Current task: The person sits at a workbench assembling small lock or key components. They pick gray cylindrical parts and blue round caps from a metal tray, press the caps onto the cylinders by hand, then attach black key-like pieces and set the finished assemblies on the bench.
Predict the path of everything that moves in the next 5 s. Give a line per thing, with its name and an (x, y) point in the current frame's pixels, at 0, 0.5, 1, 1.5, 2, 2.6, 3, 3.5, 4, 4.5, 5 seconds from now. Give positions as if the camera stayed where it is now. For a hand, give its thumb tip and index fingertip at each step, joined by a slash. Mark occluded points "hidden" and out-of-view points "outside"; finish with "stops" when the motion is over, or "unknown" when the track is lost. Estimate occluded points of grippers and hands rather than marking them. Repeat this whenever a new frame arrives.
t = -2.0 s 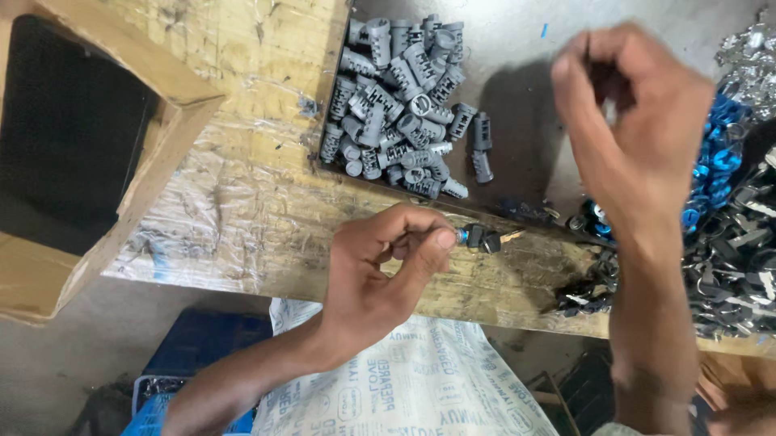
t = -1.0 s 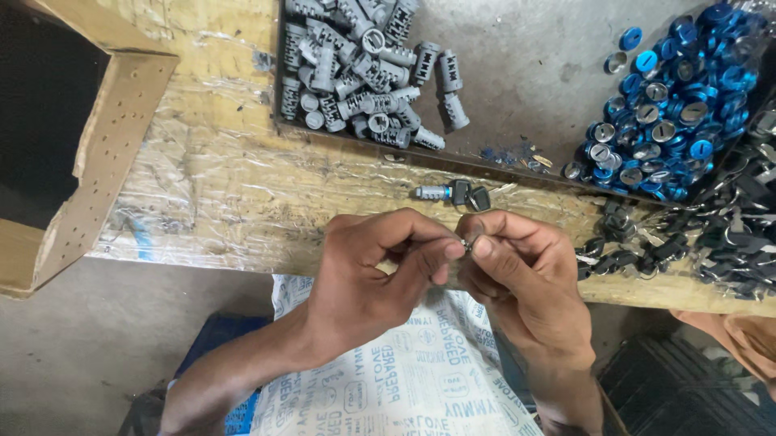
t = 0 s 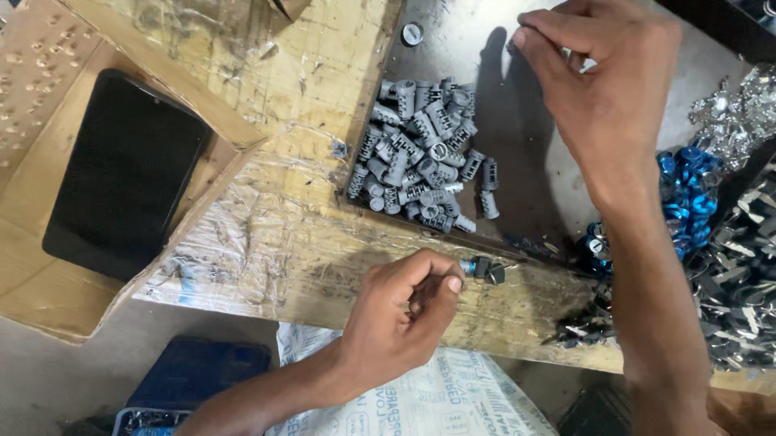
gray slotted lock cylinder: (489, 173) (489, 173) (489, 173) (489, 173) (489, 173) (557, 164) (497, 303) (489, 313) (500, 311) (505, 335) (496, 326)
tiny metal lock plate: (462, 280) (443, 264) (471, 302) (486, 322) (475, 293) (440, 268) (493, 304) (485, 299) (499, 305) (500, 327) hidden
left hand: (459, 282)/(453, 288) (438, 263)/(442, 275) (460, 296)/(473, 298) (470, 316)/(478, 317) (467, 301)/(474, 295) (432, 270)/(440, 282) (480, 303)/(491, 321) (477, 302)/(474, 312) (489, 311)/(482, 313) (493, 335)/(488, 341) (485, 315)/(477, 320)
right hand: (530, 44)/(527, 20) (514, 135)/(518, 133) (487, 309)/(508, 311) (493, 322)/(510, 326) (487, 323)/(492, 297) (551, 182)/(572, 149) (497, 319)/(513, 307) (488, 319)/(505, 299) (490, 315)/(513, 307) (492, 334)/(516, 329) (478, 328)/(504, 331)

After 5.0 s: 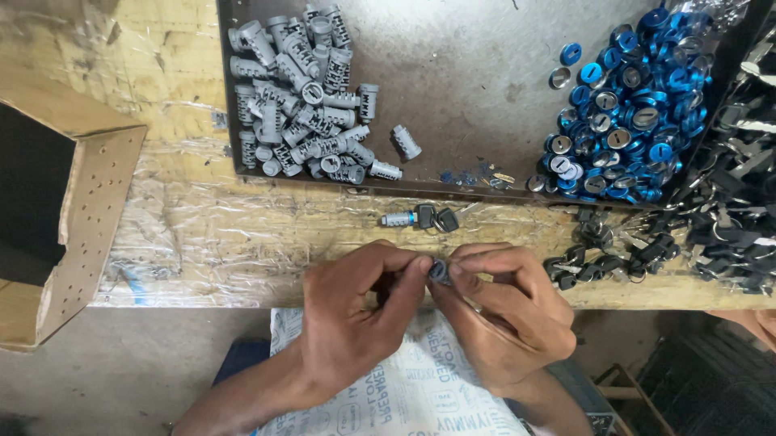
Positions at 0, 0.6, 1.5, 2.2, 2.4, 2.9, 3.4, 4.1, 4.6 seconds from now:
assembled lock cylinder with black keys: (420, 218) (420, 218) (420, 218) (420, 218) (420, 218) (420, 218) (429, 216) (456, 277) (451, 213)
gray slotted lock cylinder: (440, 272) (424, 272) (378, 223) (426, 261) (430, 303) (435, 292) (388, 269) (399, 301) (437, 263)
blue round cap: hidden hidden (541, 37) (444, 251) (443, 306) (449, 290) (401, 271) (408, 300) (449, 265)
left hand: (424, 262)/(416, 269) (417, 276)/(408, 275) (371, 221)/(379, 208) (415, 263)/(420, 258) (438, 309)/(426, 306) (454, 295)/(471, 283) (402, 276)/(411, 264) (407, 305)/(415, 295) (450, 286)/(451, 279)
right hand: (433, 279)/(454, 276) (428, 288)/(441, 280) (564, 45)/(566, 32) (454, 255)/(459, 244) (445, 307)/(452, 285) (448, 285)/(459, 295) (473, 223)/(484, 206) (449, 304)/(466, 305) (463, 265)/(472, 247)

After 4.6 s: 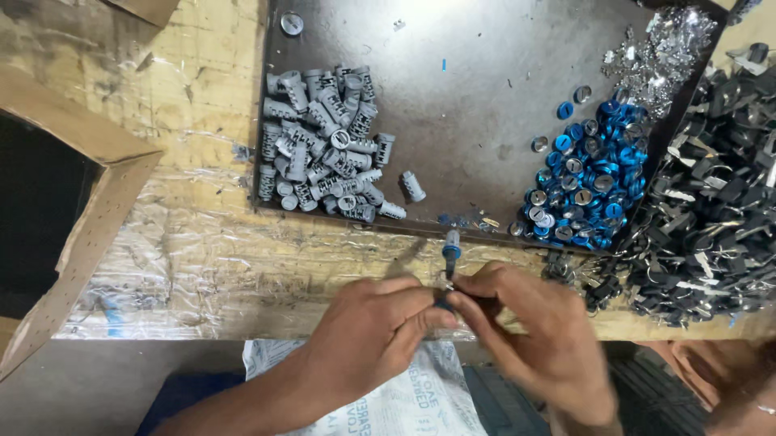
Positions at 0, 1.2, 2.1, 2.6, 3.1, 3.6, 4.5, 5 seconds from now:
tiny metal lock plate: hidden hidden (436, 291) (368, 248) (381, 246) (425, 303) (393, 262) (369, 250)
left hand: (445, 323)/(445, 317) (420, 288)/(408, 311) (431, 299)/(437, 300) (364, 256)/(356, 241) (371, 255)/(371, 243) (417, 302)/(418, 305) (385, 266)/(388, 272) (360, 252)/(371, 260)
right hand: (458, 304)/(467, 288) (580, 110)/(571, 105) (449, 293)/(457, 285) (509, 71)/(514, 50) (485, 160)/(478, 170) (439, 293)/(442, 290) (416, 83)/(413, 73) (401, 30)/(371, 17)

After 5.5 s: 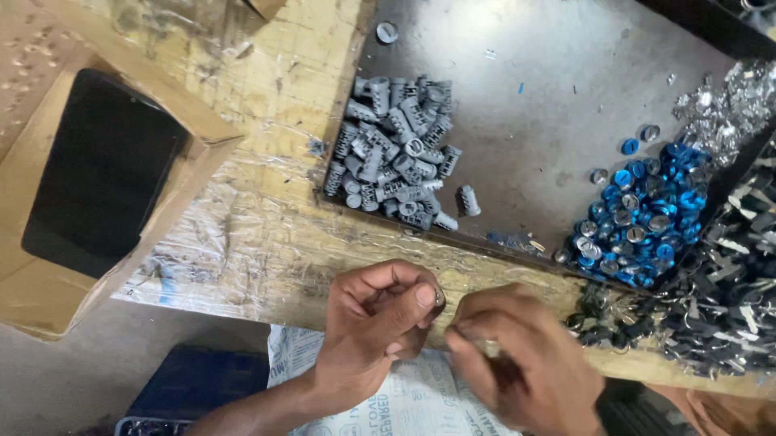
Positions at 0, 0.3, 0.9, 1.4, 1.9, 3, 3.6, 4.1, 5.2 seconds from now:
gray slotted lock cylinder: (469, 201) (469, 201) (469, 201) (469, 201) (468, 202) (467, 315) (472, 322) (444, 296) (466, 321)
blue round cap: hidden hidden hidden hidden hidden hidden hidden (625, 182) (482, 324)
tiny metal lock plate: (438, 298) (454, 321) (457, 331) (449, 299) (434, 283) (461, 306) hidden hidden hidden
left hand: (420, 292)/(432, 298) (437, 314)/(449, 315) (439, 321)/(448, 324) (441, 305)/(442, 301) (426, 287)/(424, 301) (454, 310)/(451, 315) (474, 326)/(466, 318) (436, 295)/(441, 288) (455, 323)/(461, 318)
right hand: (447, 333)/(466, 326) (451, 324)/(479, 326) (458, 322)/(481, 328) (455, 315)/(467, 293) (466, 215)/(483, 185) (460, 320)/(480, 301) (461, 328)/(485, 306) (622, 189)/(634, 177) (480, 330)/(494, 314)

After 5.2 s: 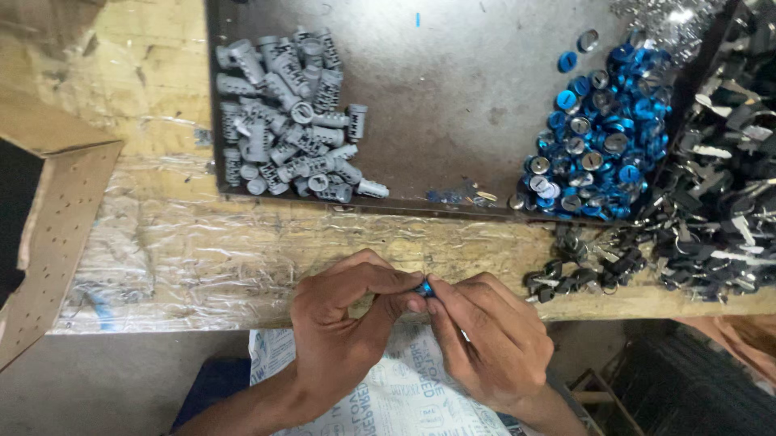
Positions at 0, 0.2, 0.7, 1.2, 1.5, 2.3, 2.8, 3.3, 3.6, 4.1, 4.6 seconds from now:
gray slotted lock cylinder: (415, 288) (413, 336) (433, 303) (390, 279) (383, 290) (425, 269) (401, 253) stops
blue round cap: (426, 288) (420, 344) (442, 302) (400, 280) (395, 291) (434, 269) (416, 255) stops
pair of black-headed keys: hidden (552, 289) (552, 289) (539, 266) (465, 310) (447, 268) (427, 244) stops
tiny metal lock plate: hidden hidden hidden hidden hidden hidden hidden (401, 309) (368, 250) (369, 248) (381, 253)
left hand: (408, 292)/(410, 286) (420, 339)/(411, 329) (458, 307)/(466, 296) (408, 285)/(407, 273) (391, 304)/(405, 282) (415, 279)/(433, 254) (381, 258)/(379, 250) (382, 313)/(404, 314) (359, 258)/(361, 251) (364, 253)/(369, 256) (374, 260)/(371, 265)
right hand: (434, 295)/(441, 275) (416, 349)/(428, 332) (446, 311)/(456, 309) (513, 262)/(535, 267) (478, 303)/(460, 288) (490, 233)/(492, 217) outside (434, 301)/(413, 299) (482, 39)/(467, 8) outside outside

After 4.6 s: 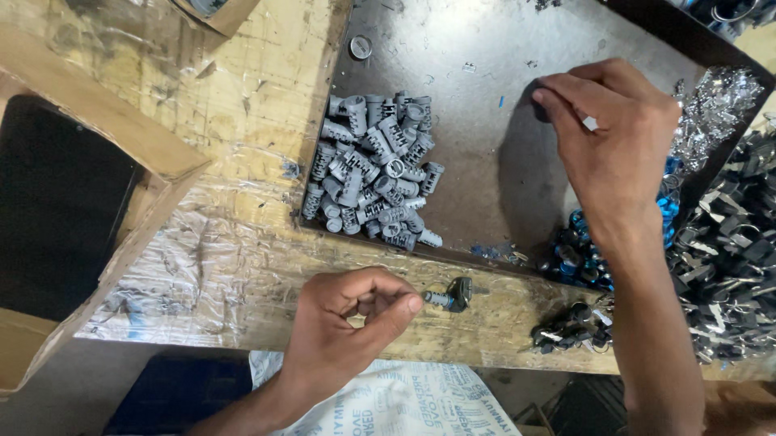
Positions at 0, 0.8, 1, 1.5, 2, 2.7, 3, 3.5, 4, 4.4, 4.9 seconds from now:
gray slotted lock cylinder: (429, 239) (429, 239) (429, 239) (429, 239) (429, 239) (429, 239) (429, 239) (429, 239) (429, 239) (487, 216) (476, 342)
tiny metal lock plate: (421, 298) (467, 341) (474, 348) (461, 326) (441, 300) (435, 297) (453, 324) (450, 329) (440, 322) (404, 286) (474, 334)
left hand: (414, 304)/(409, 308) (462, 345)/(458, 349) (466, 349)/(463, 351) (454, 333)/(444, 330) (433, 307)/(436, 309) (423, 302)/(435, 302) (437, 323)/(453, 317) (445, 336)/(458, 336) (431, 327)/(436, 324) (394, 289)/(399, 297) (468, 333)/(461, 353)
right hand: (544, 94)/(548, 79) (478, 335)/(473, 329) (475, 342)/(468, 336) (479, 307)/(479, 293) (445, 29)/(392, 3) (447, 314)/(460, 309) (462, 330)/(474, 335) (462, 341)/(465, 325) (447, 304)/(451, 282) (485, 218)/(499, 196) (480, 345)/(490, 324)

